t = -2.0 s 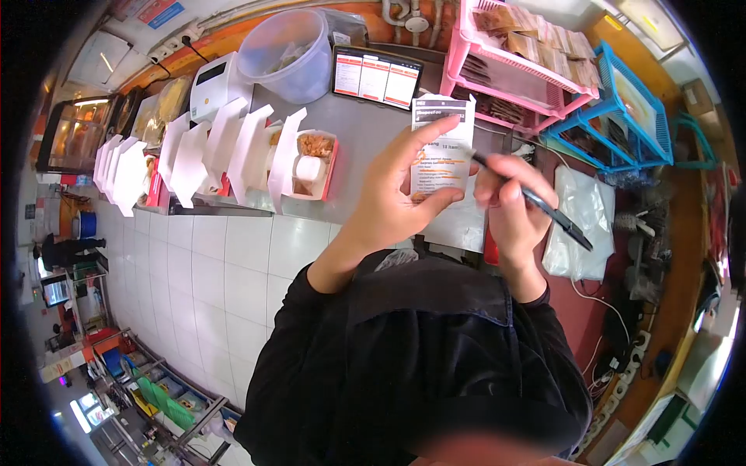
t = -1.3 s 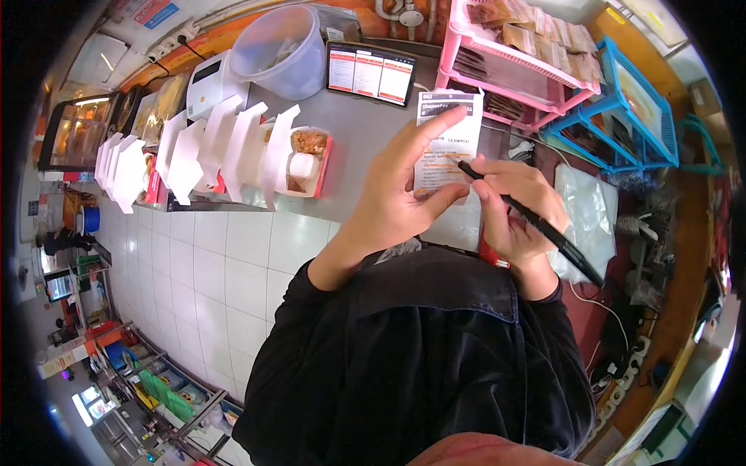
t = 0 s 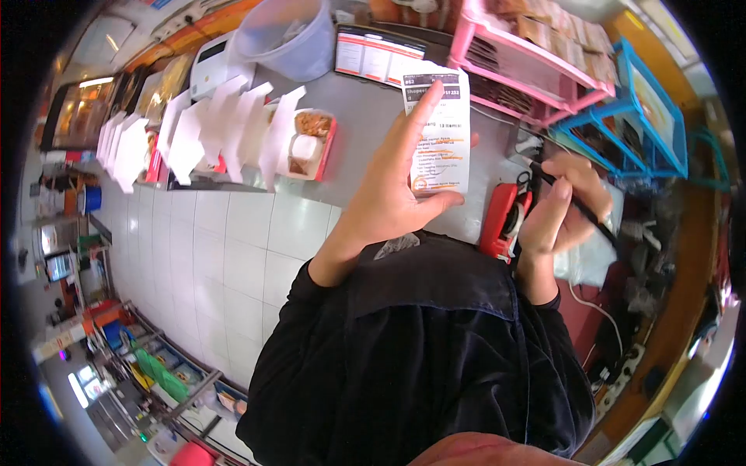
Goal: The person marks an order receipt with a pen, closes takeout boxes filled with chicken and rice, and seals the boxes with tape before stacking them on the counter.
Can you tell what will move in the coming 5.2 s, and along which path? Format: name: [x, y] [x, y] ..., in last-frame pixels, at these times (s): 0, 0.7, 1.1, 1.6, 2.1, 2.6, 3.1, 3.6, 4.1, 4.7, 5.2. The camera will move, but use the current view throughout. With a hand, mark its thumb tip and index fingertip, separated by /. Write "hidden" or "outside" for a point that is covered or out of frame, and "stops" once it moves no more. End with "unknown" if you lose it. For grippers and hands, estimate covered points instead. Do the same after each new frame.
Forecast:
white printed order receipt: [439, 132] [215, 199] [277, 178] [328, 141] [225, 173] [273, 148] [183, 193] [198, 162] [192, 179] [132, 178] [97, 189]
black pen: [574, 203] [337, 112] [475, 158] [500, 171] [352, 138] [332, 168] [239, 113] [299, 126] [305, 162] [229, 156] [148, 133]
red takeout box of chicken and rice: [307, 143] [310, 147] [435, 139] [470, 131] stops
red takeout box of chicken and rice: [261, 136] [261, 136] [265, 131] [355, 120] [397, 118] stops
red takeout box of chicken and rice: [224, 128] [224, 128] [224, 128] [224, 128] [245, 122] [334, 100] stops
red takeout box of chicken and rice: [191, 142] [191, 142] [191, 142] [191, 142] [191, 142] [191, 142] [212, 140] [263, 106] [272, 103] stops
takeout box of chicken and rice: [171, 126] [171, 126] [171, 126] [171, 126] [171, 126] [171, 126] [171, 126] [184, 129] [217, 157] [226, 138] [226, 138]
left hand: [460, 199]/[436, 86] [220, 200]/[224, 200] [273, 160]/[267, 162] [331, 140]/[329, 131] [251, 158]/[245, 155] [270, 142]/[277, 142] [182, 188]/[188, 185] [197, 153]/[195, 153] [203, 180]/[207, 175] [141, 190]/[127, 173] [103, 199]/[91, 187]
right hand: [563, 177]/[571, 172] [335, 120]/[341, 117] [465, 162]/[467, 164] [494, 167]/[497, 165] [352, 143]/[352, 137] [326, 171]/[328, 167] [237, 121]/[243, 117] [286, 129]/[300, 130] [294, 169]/[303, 163] [223, 157]/[229, 155] [145, 142]/[149, 134]

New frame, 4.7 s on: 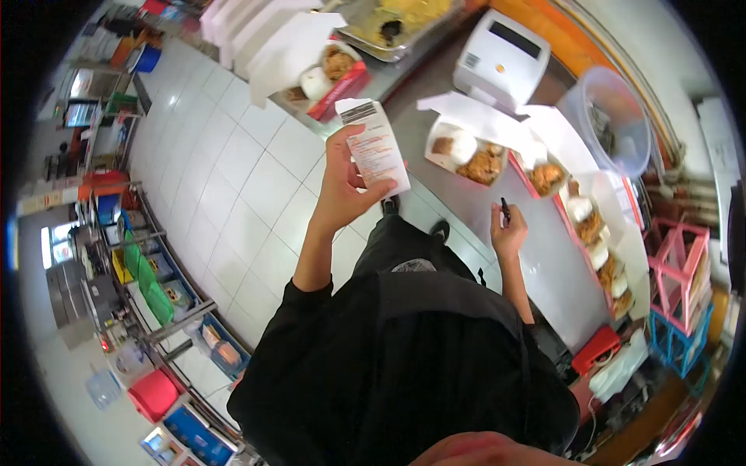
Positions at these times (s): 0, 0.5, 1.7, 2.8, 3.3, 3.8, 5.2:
white printed order receipt: [374, 146] [191, 83] [176, 110] [565, 341] [604, 320] [610, 328] [610, 328]
black pen: [505, 211] [365, 52] [210, 4] [584, 405] hidden hidden hidden
red takeout box of chicken and rice: [620, 292] [620, 292] [620, 292] [620, 292] [620, 292] [623, 294] [587, 329]
left hand: [390, 185]/[361, 124] [239, 115]/[210, 71] [198, 121]/[191, 113] [545, 335]/[569, 329] [588, 324]/[600, 317] [606, 299]/[602, 298] [593, 283]/[583, 280]
right hand: [496, 205]/[501, 207] [349, 59]/[359, 52] [214, 2]/[209, 4] [575, 410]/[583, 408] [633, 349]/[638, 347] [574, 333]/[591, 335] [573, 348]/[594, 331]

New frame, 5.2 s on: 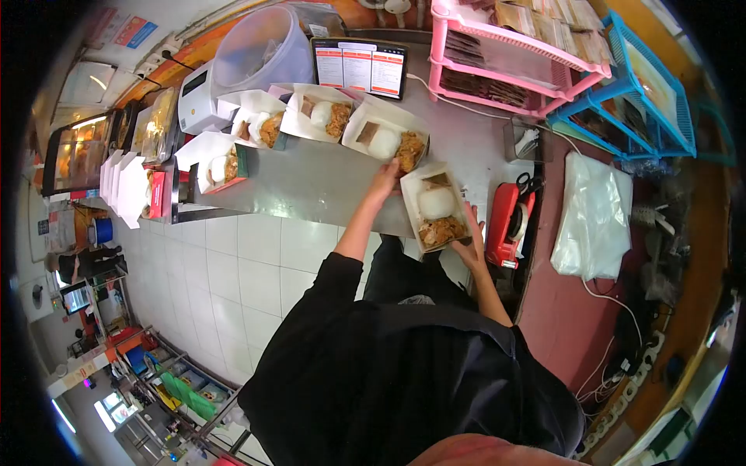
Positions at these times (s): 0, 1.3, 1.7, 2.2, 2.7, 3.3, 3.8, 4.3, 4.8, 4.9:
red takeout box of chicken and rice: [436, 209] [380, 202] [382, 198] [371, 209] stops
left hand: [395, 159]/[398, 166] [342, 183]/[349, 158] [352, 194]/[352, 186] [350, 209]/[349, 191] [347, 185]/[350, 181] [344, 206]/[346, 190] [348, 221]/[345, 192] [354, 226]/[375, 180] stops
right hand: [451, 243]/[464, 204] [428, 208]/[426, 177] [420, 210]/[424, 188] [411, 210]/[415, 188] [416, 213]/[431, 191] [413, 214]/[423, 193] [413, 222]/[423, 199] [406, 232]/[391, 189] [407, 236]/[389, 195] [408, 237]/[390, 196]

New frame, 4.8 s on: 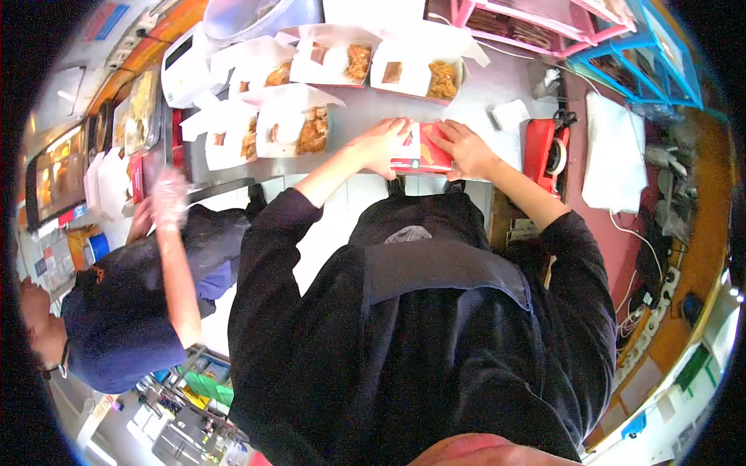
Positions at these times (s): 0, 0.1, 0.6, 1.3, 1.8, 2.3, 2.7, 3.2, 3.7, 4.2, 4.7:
white printed order receipt: [509, 114] [509, 114] [509, 114] [509, 114] [509, 114] [509, 114] [505, 112] [491, 120] [488, 113] stops
red takeout box of chicken and rice: [420, 148] [421, 148] [428, 146] [454, 137] stops
left hand: [391, 173]/[411, 121] [393, 174]/[411, 123] [429, 177]/[437, 147] [450, 165]/[455, 152] [439, 163]/[456, 144] [436, 163]/[457, 151] [452, 168]/[458, 148] [472, 67]/[513, 74] [470, 69]/[506, 77] stops
right hand: [452, 175]/[431, 132] [452, 176]/[432, 134] [472, 158]/[485, 132] [551, 212]/[545, 214] [455, 165]/[477, 151] [452, 167]/[470, 167] [506, 112]/[516, 107] [503, 157]/[511, 158] stops

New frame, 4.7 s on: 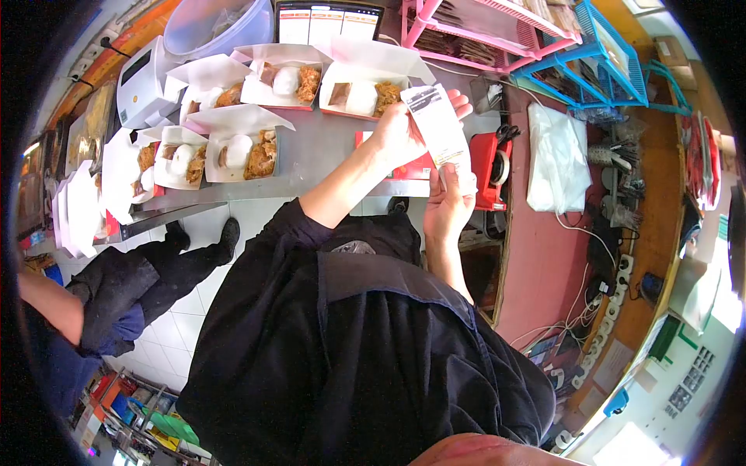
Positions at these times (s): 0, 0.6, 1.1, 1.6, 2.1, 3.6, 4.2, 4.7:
white printed order receipt: [438, 128] [431, 94] stops
red takeout box of chicken and rice: [399, 157] [399, 157] [435, 181] [537, 269] [546, 268] stops
red takeout box of chicken and rice: [361, 94] [361, 94] [357, 99] [403, 157] [419, 158] stops
left hand: [420, 90]/[453, 92] [341, 133]/[327, 132] [346, 121]/[326, 107] [385, 173]/[369, 164] [391, 122]/[384, 90] [390, 162]/[394, 139] [374, 177]/[381, 147] [394, 183]/[398, 134]
right hand: [453, 167]/[455, 167] [419, 147]/[459, 114] [413, 198]/[431, 156] [527, 271]/[557, 258] [470, 161]/[475, 152] [452, 165]/[460, 141] [451, 175]/[452, 143] [446, 186]/[432, 150]

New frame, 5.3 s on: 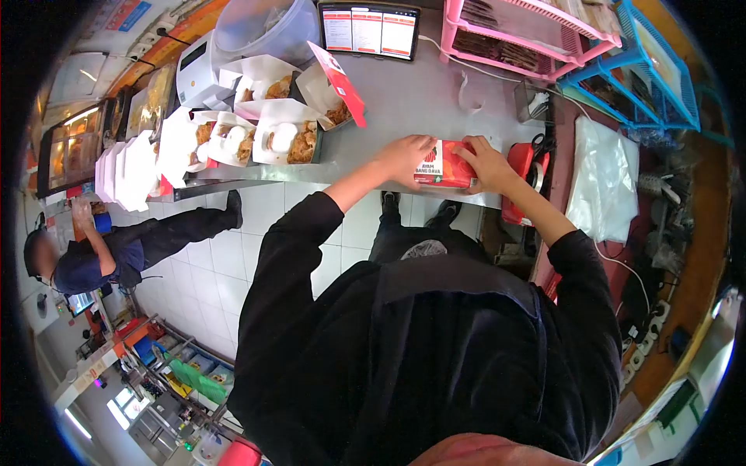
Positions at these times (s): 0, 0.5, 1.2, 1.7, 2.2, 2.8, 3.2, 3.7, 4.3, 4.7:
red takeout box of chicken and rice: [444, 164] [443, 162] [579, 302] [590, 295] [445, 158] stops
left hand: [418, 185]/[436, 140] [431, 188]/[441, 146] [372, 136]/[367, 141] [375, 145]/[362, 134] [425, 182]/[444, 142] [447, 179]/[460, 149] [447, 161]/[461, 141] [448, 174]/[463, 143] [443, 174]/[464, 151] [444, 178]/[466, 152]
right hand: [469, 192]/[454, 149] [450, 188]/[441, 147] [552, 307]/[594, 305] [569, 312]/[605, 299] [460, 192]/[450, 148] [444, 194]/[452, 180] [441, 180]/[439, 182] [451, 180]/[449, 182] [473, 185]/[474, 187] [470, 181]/[472, 166]

